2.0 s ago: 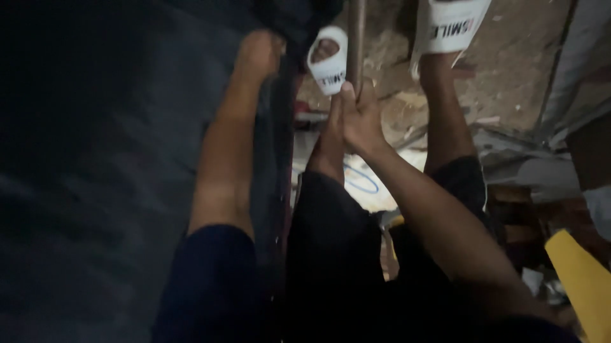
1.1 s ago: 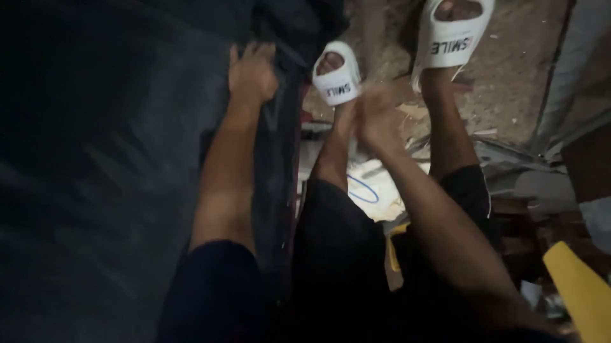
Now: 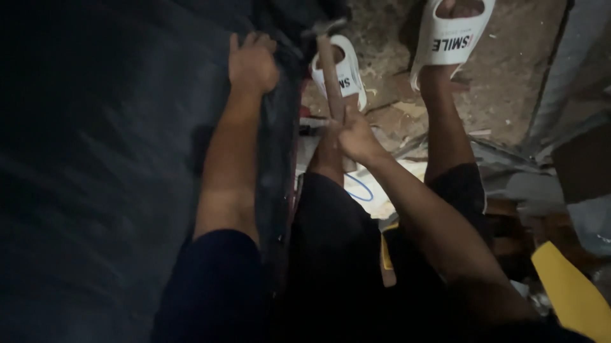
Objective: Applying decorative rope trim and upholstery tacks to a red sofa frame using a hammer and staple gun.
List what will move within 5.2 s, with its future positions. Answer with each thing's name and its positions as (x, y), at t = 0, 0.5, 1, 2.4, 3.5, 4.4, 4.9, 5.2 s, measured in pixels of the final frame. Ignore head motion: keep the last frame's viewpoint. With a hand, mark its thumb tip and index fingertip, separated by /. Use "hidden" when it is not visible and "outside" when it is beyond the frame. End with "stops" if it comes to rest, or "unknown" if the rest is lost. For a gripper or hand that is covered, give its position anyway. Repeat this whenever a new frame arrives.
wooden-handled hammer: (330, 81) (316, 77) (316, 66) (399, 62) hidden hidden outside outside
left hand: (270, 60)/(272, 40) (271, 62)/(270, 36) (267, 61)/(266, 32) (295, 52)/(289, 46) outside outside outside outside
right hand: (328, 121)/(334, 115) (326, 114)/(333, 109) (323, 111)/(332, 105) (398, 107)/(411, 85) unknown

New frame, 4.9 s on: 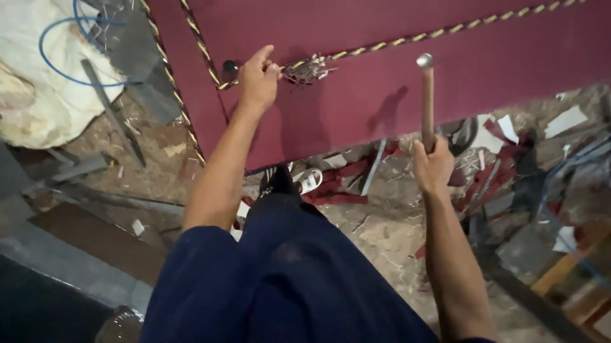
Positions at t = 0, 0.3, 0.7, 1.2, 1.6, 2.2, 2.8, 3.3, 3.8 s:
wooden-handled hammer: (428, 107) (427, 86) (424, 84) (420, 94) (420, 94) (420, 94) (420, 94) (432, 97) (398, 121)
small bunch of nails: (279, 72) (266, 71) (274, 86) (295, 100) (294, 101) hidden hidden hidden hidden
black plastic sofa foot: (230, 69) (230, 69) (230, 69) (230, 69) (230, 69) (235, 77) (390, 186) (500, 263) hidden
black plastic sofa foot: (256, 73) (256, 73) (256, 73) (256, 73) (256, 73) hidden hidden (475, 266) hidden
left hand: (276, 66)/(272, 47) (266, 68)/(255, 45) (266, 71)/(269, 69) (291, 91)/(290, 84) (282, 95)/(293, 85) (232, 77)/(226, 59) (403, 127)/(389, 141) (450, 92)/(421, 77) (417, 114)/(406, 103)
right hand: (418, 142)/(428, 139) (416, 118)/(437, 115) (412, 121)/(425, 119) (300, 108)/(303, 103) (296, 112)/(293, 120) (239, 77)/(240, 67) (436, 111)/(421, 110) (515, 264)/(505, 261) (358, 286)/(364, 287)

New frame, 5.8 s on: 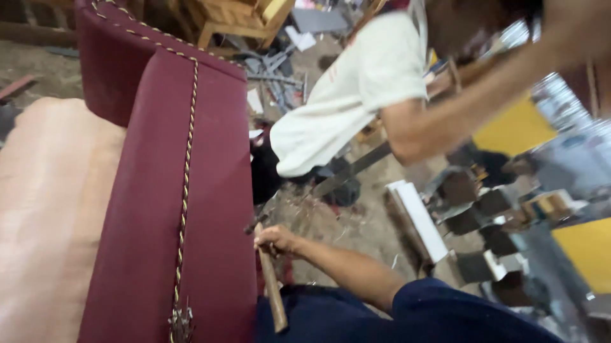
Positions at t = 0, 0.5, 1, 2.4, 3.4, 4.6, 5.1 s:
wooden-handled hammer: (268, 272) (262, 281) (256, 264) (234, 124) (271, 64) (279, 72) (259, 93)
right hand: (257, 239)/(257, 246) (246, 249)/(245, 257) (241, 235)/(239, 247) (227, 120)/(222, 118) (298, 75)/(293, 76) (289, 58)/(287, 59) (263, 97)/(267, 92)

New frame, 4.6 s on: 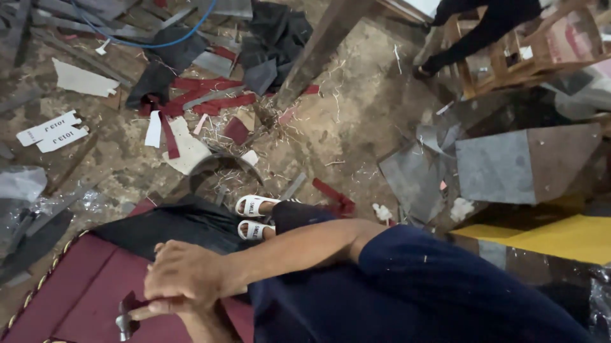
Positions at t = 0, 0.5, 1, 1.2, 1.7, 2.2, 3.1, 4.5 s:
wooden-handled hammer: (172, 305) (179, 298) (207, 273) (235, 242) (199, 214) (191, 219) (208, 199) (214, 195)
black plastic sofa foot: hidden (135, 334) hidden hidden hidden hidden hidden (131, 195)
black plastic sofa foot: hidden (154, 342) hidden hidden hidden hidden hidden (84, 220)
left hand: (146, 285)/(160, 266) outside/(119, 330) (122, 197)/(116, 193) (140, 206)/(137, 207) (140, 221)/(139, 220) (142, 220)/(140, 221) (143, 222)/(140, 224) (92, 210)/(89, 214)
right hand: (157, 306)/(149, 290) (192, 301)/(176, 273) (234, 261)/(224, 259) (252, 255)/(253, 255) (215, 231)/(210, 222) (209, 228)/(209, 237) (217, 221)/(212, 227) (226, 185)/(216, 200)

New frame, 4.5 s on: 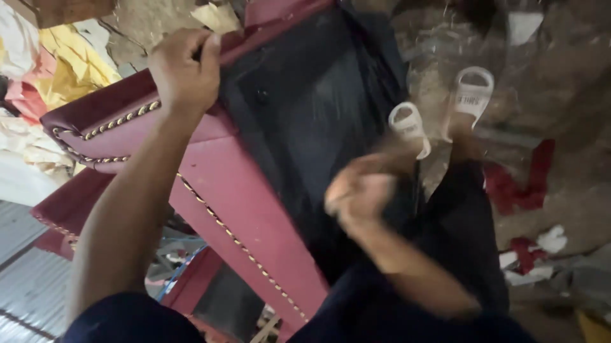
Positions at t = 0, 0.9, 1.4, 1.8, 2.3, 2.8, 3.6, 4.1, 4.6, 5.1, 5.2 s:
wooden-handled hammer: (377, 164) (327, 126) (332, 124) (302, 134) (308, 137) (283, 231) (223, 336) outside (241, 306) (457, 189) (518, 104)
black plastic sofa foot: (198, 53) (190, 51) (192, 50) (195, 48) (187, 38) (214, 150) outside outside hidden hidden hidden
left hand: (213, 41)/(209, 41) (203, 41)/(202, 43) (207, 37)/(205, 37) (209, 36)/(206, 36) (198, 25)/(199, 26) (290, 196)/(322, 218) (228, 324)/(227, 311) outside (270, 323)/(271, 306) (302, 202)/(301, 183) (299, 159)/(296, 140)
right hand: (409, 167)/(372, 174) (326, 171)/(324, 163) (326, 170)/(325, 160) (312, 170)/(315, 164) (314, 173)/(320, 166) (307, 276)/(293, 243) outside/(255, 330) outside (270, 340)/(273, 321) (425, 228)/(444, 196) (473, 139)/(490, 117)

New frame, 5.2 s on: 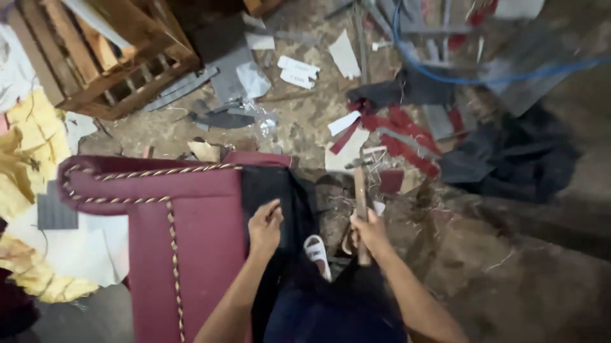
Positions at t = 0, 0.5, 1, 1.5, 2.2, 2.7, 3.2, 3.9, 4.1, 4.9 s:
wooden-handled hammer: (362, 208) (328, 202) (298, 186) (304, 186) (302, 187) (303, 187) (319, 199) (319, 197) (292, 187) (303, 197)
left hand: (275, 210)/(275, 202) (302, 159)/(301, 157) (292, 171)/(294, 171) (290, 174)/(292, 174) (291, 175)/(292, 175) (290, 175)/(291, 175) (289, 174)/(291, 173) (283, 169)/(285, 171) stops
right hand: (348, 219)/(354, 213) (320, 215)/(324, 214) (297, 198)/(300, 195) (301, 196)/(303, 195) (301, 195)/(296, 200) (302, 196)/(297, 203) (303, 211)/(301, 211) (295, 191)/(290, 197) (290, 193)/(285, 198) (295, 201)/(288, 203)

